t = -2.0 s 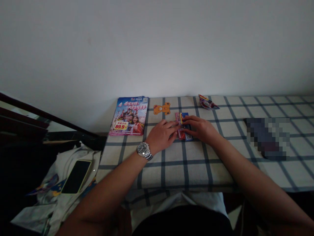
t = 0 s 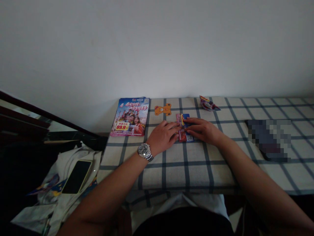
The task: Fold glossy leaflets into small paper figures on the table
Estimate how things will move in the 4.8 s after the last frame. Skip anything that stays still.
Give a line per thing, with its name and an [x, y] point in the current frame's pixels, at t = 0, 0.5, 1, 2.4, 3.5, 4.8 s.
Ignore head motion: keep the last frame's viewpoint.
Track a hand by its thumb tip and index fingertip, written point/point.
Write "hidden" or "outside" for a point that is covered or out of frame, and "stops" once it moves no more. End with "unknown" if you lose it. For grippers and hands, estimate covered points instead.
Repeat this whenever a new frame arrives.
right hand: [189, 132]/[185, 132] [189, 134]/[184, 133] [189, 136]/[184, 135] [188, 137]/[183, 136] [188, 129]/[182, 127] [187, 127]/[181, 124]

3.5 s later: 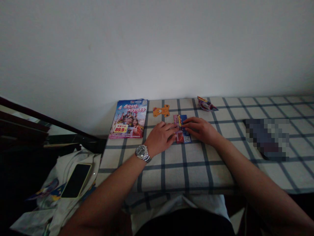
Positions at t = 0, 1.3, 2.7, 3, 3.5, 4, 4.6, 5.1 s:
right hand: [187, 130]/[181, 128] [185, 128]/[180, 125] [185, 127]/[180, 124] [184, 126]/[179, 123] [184, 125]/[180, 121] [183, 126]/[179, 119] [183, 124]/[179, 117] [184, 124]/[182, 121]

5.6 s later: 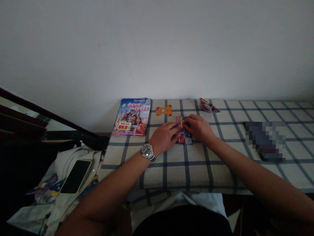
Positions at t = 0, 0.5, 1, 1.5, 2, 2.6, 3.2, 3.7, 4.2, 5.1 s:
right hand: [184, 125]/[184, 126] [183, 120]/[184, 121] [182, 114]/[183, 116] [184, 122]/[184, 123] [185, 129]/[185, 128] [186, 139]/[184, 132] [187, 136]/[184, 131] [184, 120]/[184, 121] [183, 115]/[183, 116] [183, 123]/[179, 120]

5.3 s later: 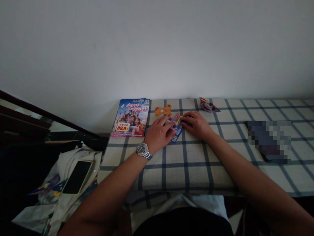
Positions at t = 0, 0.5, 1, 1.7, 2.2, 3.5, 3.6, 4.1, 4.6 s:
left hand: [175, 131]/[176, 123] [174, 131]/[175, 120] [173, 130]/[175, 121] [175, 134]/[176, 123] [171, 126]/[171, 123] [175, 136]/[180, 131] [175, 136]/[180, 131] [175, 136]/[180, 130] [174, 132]/[177, 128]
right hand: [183, 124]/[179, 120] [183, 127]/[181, 122] [184, 128]/[180, 123] [185, 126]/[181, 124] [188, 124]/[185, 122] [190, 121]/[188, 115] [190, 120]/[188, 114] [185, 127]/[182, 124] [183, 129]/[181, 126]

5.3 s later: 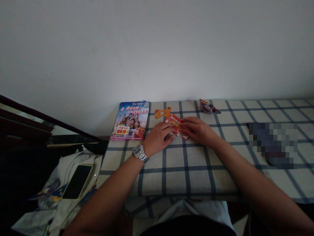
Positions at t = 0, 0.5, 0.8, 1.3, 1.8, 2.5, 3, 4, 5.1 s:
right hand: [184, 132]/[179, 127] [184, 132]/[179, 127] [184, 131]/[180, 129] [184, 133]/[179, 129] [183, 135]/[178, 131] [183, 135]/[178, 130] [184, 136]/[180, 134] [184, 131]/[182, 129] [183, 132]/[179, 129]

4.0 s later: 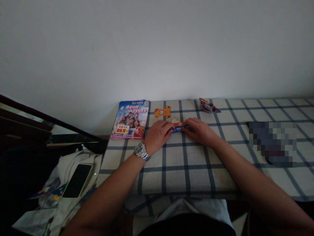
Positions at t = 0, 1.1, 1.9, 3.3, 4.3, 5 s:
partly folded glossy leaflet: [177, 127] [177, 127] [178, 130] [180, 133] stops
left hand: [173, 130]/[175, 129] [171, 133]/[179, 129] [175, 136]/[180, 133] [178, 139]/[182, 135] [176, 138]/[182, 135] [180, 140]/[182, 136]

